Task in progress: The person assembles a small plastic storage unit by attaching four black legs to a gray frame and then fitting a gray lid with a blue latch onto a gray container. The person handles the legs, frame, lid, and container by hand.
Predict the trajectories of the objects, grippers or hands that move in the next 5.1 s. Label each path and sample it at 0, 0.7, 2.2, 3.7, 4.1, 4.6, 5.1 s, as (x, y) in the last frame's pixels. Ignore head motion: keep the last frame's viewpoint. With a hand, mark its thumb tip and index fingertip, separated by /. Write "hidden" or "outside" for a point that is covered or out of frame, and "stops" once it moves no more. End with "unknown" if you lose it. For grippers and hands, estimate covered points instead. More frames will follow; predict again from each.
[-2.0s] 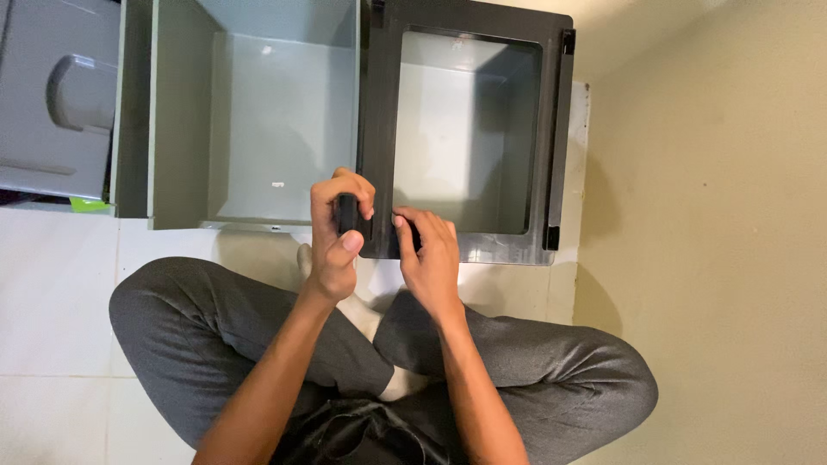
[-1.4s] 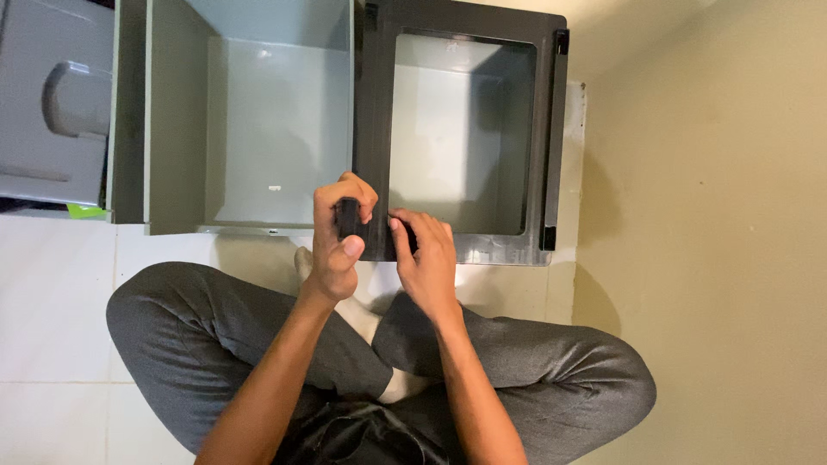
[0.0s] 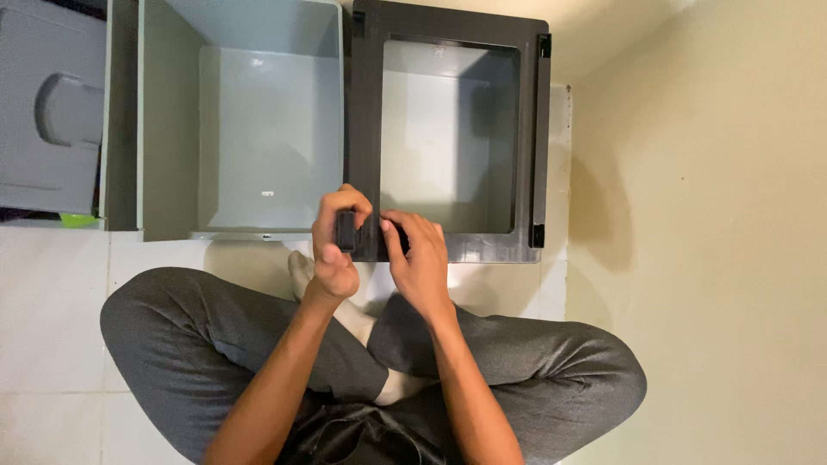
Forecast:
black plastic leg: (348, 230) (348, 226) (349, 206) stops
black plastic leg: hidden hidden (60, 98) (131, 114) (91, 125) (35, 163) (66, 147)
left hand: (328, 251)/(363, 213) (326, 201)/(357, 221) (94, 194)/(103, 189) (136, 178)/(151, 184) (99, 177)/(120, 191) (49, 207)/(67, 218) (82, 232)/(100, 232)
right hand: (385, 225)/(384, 216) (383, 230)/(386, 218) (146, 176)/(101, 150) (168, 185)/(121, 163) (166, 184)/(119, 160) (150, 186)/(117, 150) (123, 181)/(126, 142)

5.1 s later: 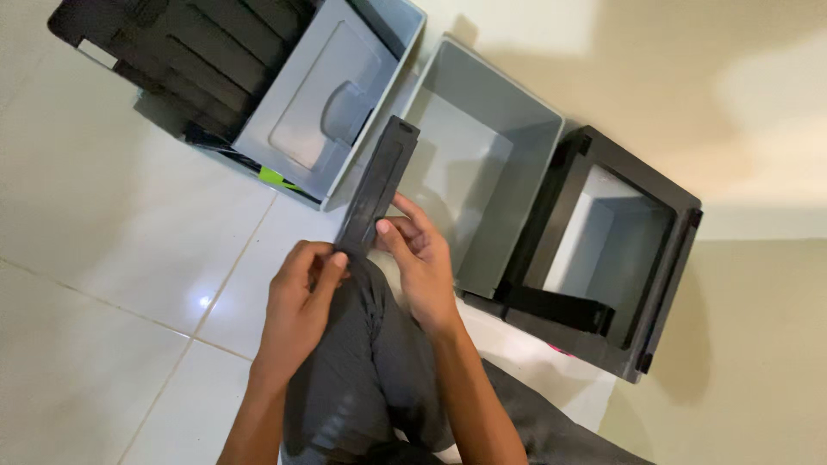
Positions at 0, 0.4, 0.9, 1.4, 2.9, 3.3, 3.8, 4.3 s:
black plastic leg: (376, 191) (457, 252) (549, 333) (642, 371) (775, 449) (781, 430) (766, 412) (769, 412)
left hand: (341, 257)/(341, 258) (416, 305)/(414, 264) (507, 368)/(509, 325) (592, 418)/(590, 348) (642, 412)/(640, 406) (616, 400)/(613, 364) (588, 397)/(586, 356) (588, 396)/(586, 356)
right hand: (383, 226)/(385, 192) (459, 289)/(464, 245) (530, 363)/(538, 316) (594, 408)/(617, 371) (821, 429)/(768, 421) (811, 433)/(760, 415) (783, 415)/(734, 399) (773, 416)/(720, 396)

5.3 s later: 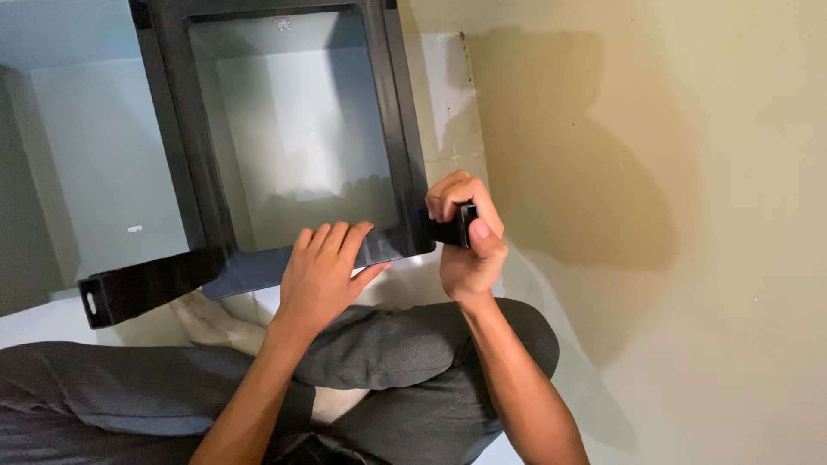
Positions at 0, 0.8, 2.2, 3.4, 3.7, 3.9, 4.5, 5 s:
left hand: (388, 267)/(365, 226) (376, 270)/(353, 227) (81, 257)/(155, 276) (46, 266)/(173, 244) (52, 245)/(172, 295) (62, 247)/(158, 293) (80, 251)/(167, 289) (100, 239)/(175, 284)
right hand: (480, 223)/(448, 219) (482, 219)/(450, 208) (487, 198)/(457, 221) (525, 199)/(441, 192) (496, 172)/(453, 229) (465, 179)/(461, 229) (456, 183)/(463, 225) (465, 178)/(444, 219)

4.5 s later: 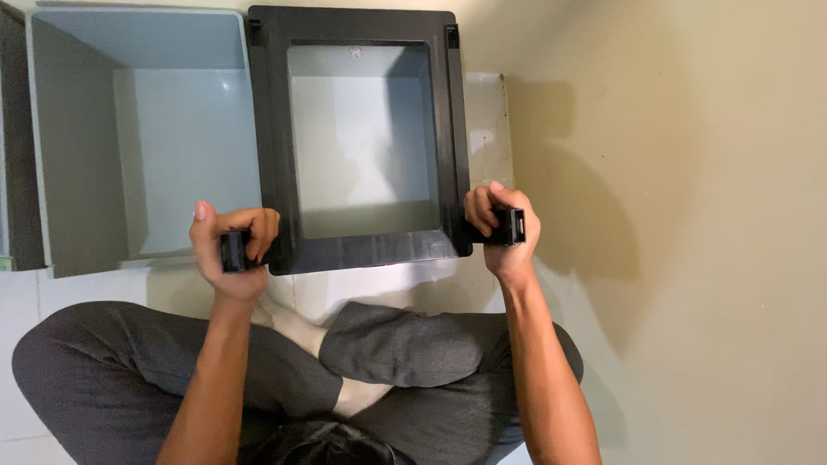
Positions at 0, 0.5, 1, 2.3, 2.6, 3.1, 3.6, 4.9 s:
black plastic leg: (498, 229) (496, 223) (496, 219) (492, 225) (495, 230) (495, 229) (490, 209) (490, 209)
left hand: (194, 207)/(244, 254) (207, 201)/(250, 252) (174, 226)/(254, 217) (204, 295)/(234, 215) (266, 266)/(242, 227) (273, 270)/(250, 233) (282, 267)/(275, 262) (78, 347)/(73, 320)
right hand: (497, 185)/(499, 223) (505, 182)/(482, 218) (566, 192)/(494, 198) (555, 216)/(504, 178) (505, 234)/(526, 196) (489, 236)/(507, 203) (485, 241)/(500, 213) (133, 374)/(142, 322)

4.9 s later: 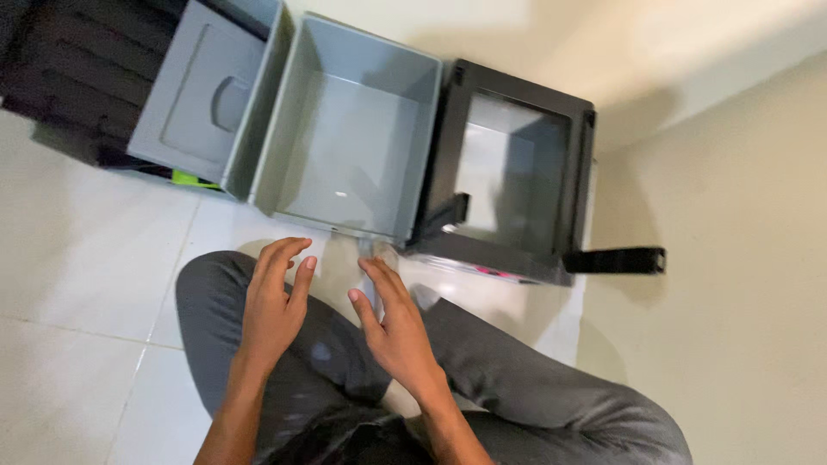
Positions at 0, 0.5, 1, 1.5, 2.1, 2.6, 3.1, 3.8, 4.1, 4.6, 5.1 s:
black plastic leg: hidden hidden hidden hidden (124, 174) (133, 178) (108, 185) (152, 204) (246, 198) (374, 244) (395, 249)
left hand: (311, 260)/(308, 240) (203, 224)/(201, 216) (158, 208)/(152, 201) (136, 181)/(118, 169) (130, 174)/(129, 168) (123, 188)/(128, 181) (106, 218)/(104, 220) (168, 266)/(142, 247) (251, 271)/(227, 237) (358, 280)/(352, 252) (377, 284)/(373, 254)
right hand: (352, 294)/(361, 260) (256, 255)/(258, 225) (203, 226)/(192, 194) (190, 211)/(172, 173) (189, 212)/(170, 171) (190, 209)/(170, 167) (184, 208)/(169, 181) (195, 250)/(192, 207) (261, 245)/(269, 200) (382, 292)/(394, 246) (400, 304)/(418, 255)

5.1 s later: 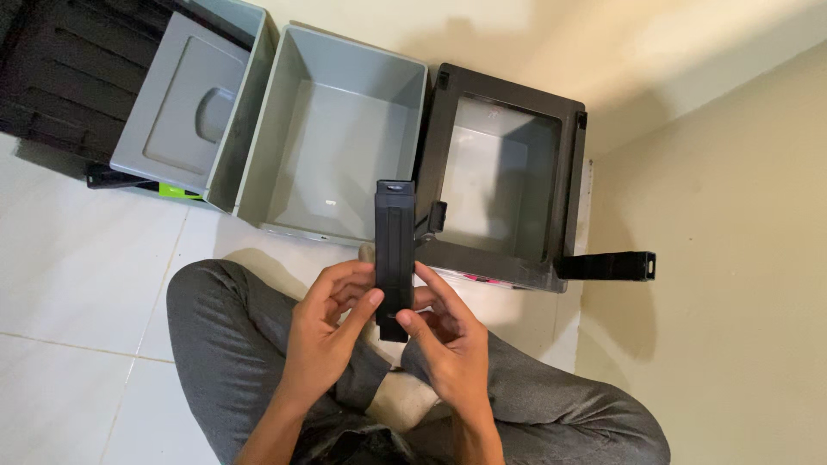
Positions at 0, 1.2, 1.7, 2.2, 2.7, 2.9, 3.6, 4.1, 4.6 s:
black plastic leg: (394, 260) (390, 235) (393, 122) (413, 5) (425, 8) (428, 11) (439, 24) (443, 27) (439, 33)
left hand: (377, 295)/(372, 265) (361, 230)/(400, 227) (362, 134)/(379, 96) outside/(406, 29) (403, 11)/(421, 45) (406, 17)/(422, 50) (421, 28)/(430, 60) (427, 31)/(438, 62) (424, 35)/(433, 64)
right hand: (400, 316)/(417, 265) (413, 306)/(413, 273) (486, 232)/(481, 220) (438, 139)/(446, 126) (418, 153)/(435, 138) stops

